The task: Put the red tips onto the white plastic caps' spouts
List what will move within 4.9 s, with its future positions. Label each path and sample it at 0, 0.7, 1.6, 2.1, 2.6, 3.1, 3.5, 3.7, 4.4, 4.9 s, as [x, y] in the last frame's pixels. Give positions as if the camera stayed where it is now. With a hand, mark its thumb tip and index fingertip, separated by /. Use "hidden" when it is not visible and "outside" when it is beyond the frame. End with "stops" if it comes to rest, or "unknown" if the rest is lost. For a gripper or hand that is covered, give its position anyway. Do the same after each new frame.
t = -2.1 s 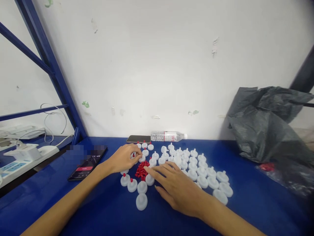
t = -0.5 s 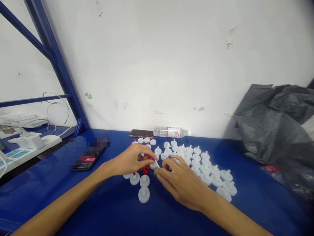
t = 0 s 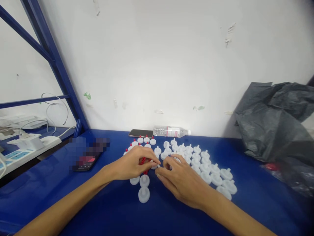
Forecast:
white plastic spout cap: [160, 168] [164, 161] [159, 151] [162, 139] [160, 140] stops
small red tip: [158, 165] [158, 159] hidden hidden [160, 137] stops
small red tip: hidden hidden hidden hidden hidden hidden hidden hidden [159, 153] [152, 189]
left hand: [156, 165]/[160, 169] [158, 160]/[159, 164] [156, 146]/[158, 149] [163, 137]/[162, 138] [152, 136]/[154, 139] [142, 156]/[145, 160] [145, 158]/[146, 162] [144, 159]/[145, 162] [154, 156]/[160, 156] [153, 160]/[156, 166]
right hand: [158, 173]/[158, 177] [165, 164]/[163, 166] [168, 161]/[166, 172] [169, 168]/[162, 176] [171, 155]/[167, 154] [166, 165]/[164, 165] [165, 170]/[164, 168] [167, 167]/[164, 167] [177, 168]/[158, 168] [171, 165]/[162, 168]

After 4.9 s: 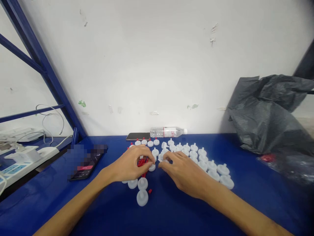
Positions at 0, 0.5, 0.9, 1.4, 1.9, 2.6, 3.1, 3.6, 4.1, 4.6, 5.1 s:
white plastic spout cap: [163, 162] [163, 161] [163, 160] [162, 159] [161, 156] [160, 156] [151, 142] stops
white plastic spout cap: hidden hidden hidden hidden hidden hidden [162, 159] [162, 159] [162, 159] [161, 165] [162, 169]
small red tip: [150, 191] [154, 175] [157, 163] [157, 159] [157, 156] hidden hidden hidden [150, 140] stops
left hand: [150, 162]/[153, 168] [151, 199]/[148, 197] [157, 164]/[157, 166] [157, 158]/[160, 160] [156, 154]/[160, 160] [156, 152]/[156, 160] [151, 139]/[152, 143] [148, 141]/[152, 144] [141, 155]/[143, 160] [142, 156]/[144, 161] unknown
right hand: [169, 166]/[160, 169] [170, 165]/[161, 169] [173, 166]/[159, 168] [171, 165]/[156, 166] [164, 160]/[157, 161] [164, 161]/[158, 167] [169, 155]/[161, 156] [168, 156]/[161, 157] [163, 169]/[159, 167] [163, 173]/[159, 172] [164, 174]/[161, 172]

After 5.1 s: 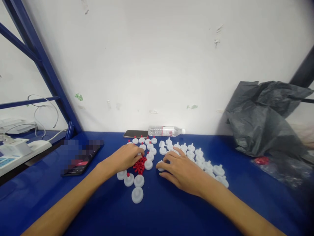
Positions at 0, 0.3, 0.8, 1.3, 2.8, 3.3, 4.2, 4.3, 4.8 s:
white plastic spout cap: [160, 167] [161, 166] [160, 161] [160, 161] [161, 161] [130, 135] [124, 142] [123, 143] [119, 148]
small red tip: hidden hidden [149, 154] [153, 158] [155, 160] [125, 134] [121, 139] [121, 140] [118, 143]
right hand: [161, 173]/[158, 171] [164, 169]/[158, 171] [167, 162]/[158, 166] [165, 164]/[158, 168] [173, 161]/[157, 169] [169, 157]/[159, 159] [166, 159]/[171, 164] [166, 161]/[171, 165] [165, 168]/[165, 163]

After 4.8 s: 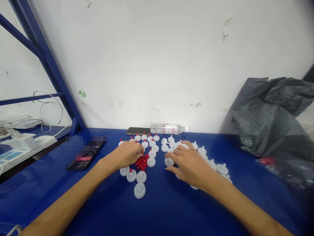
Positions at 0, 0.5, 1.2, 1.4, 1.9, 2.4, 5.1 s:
white plastic spout cap: [169, 161] [166, 162] [164, 161] [162, 162] [165, 159] [164, 153] [126, 141]
small red tip: hidden [146, 145] [155, 150] [156, 152] [158, 151] [159, 147] [125, 136]
left hand: [138, 153]/[139, 159] [145, 149]/[145, 148] [161, 153]/[154, 150] [164, 154]/[155, 151] [165, 153]/[157, 151] [164, 150]/[159, 148] [146, 153]/[141, 159]
right hand: [167, 164]/[166, 160] [170, 159]/[166, 161] [169, 159]/[161, 161] [168, 159]/[160, 162] [171, 155]/[165, 159] [170, 152]/[161, 153] [173, 151]/[169, 149]

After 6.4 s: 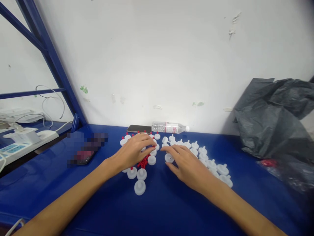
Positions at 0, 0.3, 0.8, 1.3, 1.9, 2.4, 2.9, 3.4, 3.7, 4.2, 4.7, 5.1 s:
white plastic spout cap: [169, 157] [169, 155] [168, 156] [169, 155] [165, 157] [164, 159] [129, 134] [116, 152] stops
white plastic spout cap: hidden hidden hidden hidden hidden hidden hidden hidden hidden [175, 160] [175, 159] [171, 154]
small red tip: [156, 146] [162, 150] [162, 152] [163, 154] [162, 156] [161, 157] hidden hidden hidden [115, 147] stops
small red tip: hidden hidden hidden hidden hidden hidden hidden hidden hidden hidden [147, 150] [154, 147]
left hand: [154, 147]/[157, 150] [158, 152]/[163, 155] [159, 152]/[166, 156] [160, 151]/[165, 154] [163, 155]/[167, 159] [162, 156]/[166, 159] [124, 130]/[125, 136] [117, 144]/[115, 148] [136, 141]/[135, 146] [143, 153]/[145, 155] [143, 149]/[145, 151] [150, 146]/[155, 148]
right hand: [168, 160]/[157, 153] [168, 157]/[159, 147] [167, 158]/[159, 147] [166, 155]/[160, 149] [164, 159]/[158, 159] [164, 162]/[159, 169] [173, 147]/[165, 148] [173, 147]/[171, 156] [175, 149]/[171, 152] [174, 152]/[166, 153] [173, 160]/[165, 155] [170, 155]/[162, 144]

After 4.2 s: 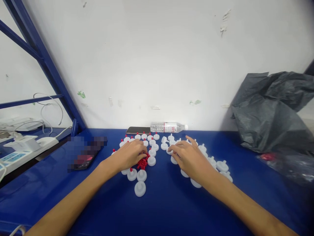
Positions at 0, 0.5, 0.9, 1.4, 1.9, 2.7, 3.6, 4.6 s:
white plastic spout cap: [174, 159] [174, 158] [170, 153] [168, 158] [167, 154] [155, 144] hidden [116, 148]
small red tip: hidden [146, 151] [153, 147] hidden hidden [150, 139] hidden [115, 144]
left hand: [143, 154]/[145, 157] [142, 150]/[144, 152] [148, 147]/[154, 149] [153, 155]/[163, 157] unknown
right hand: [173, 151]/[166, 153] [173, 160]/[165, 155] [169, 155]/[161, 144] [166, 159]/[156, 146] [163, 156]/[154, 147] [165, 154]/[157, 141] [173, 154]/[165, 151] [170, 158]/[164, 157]

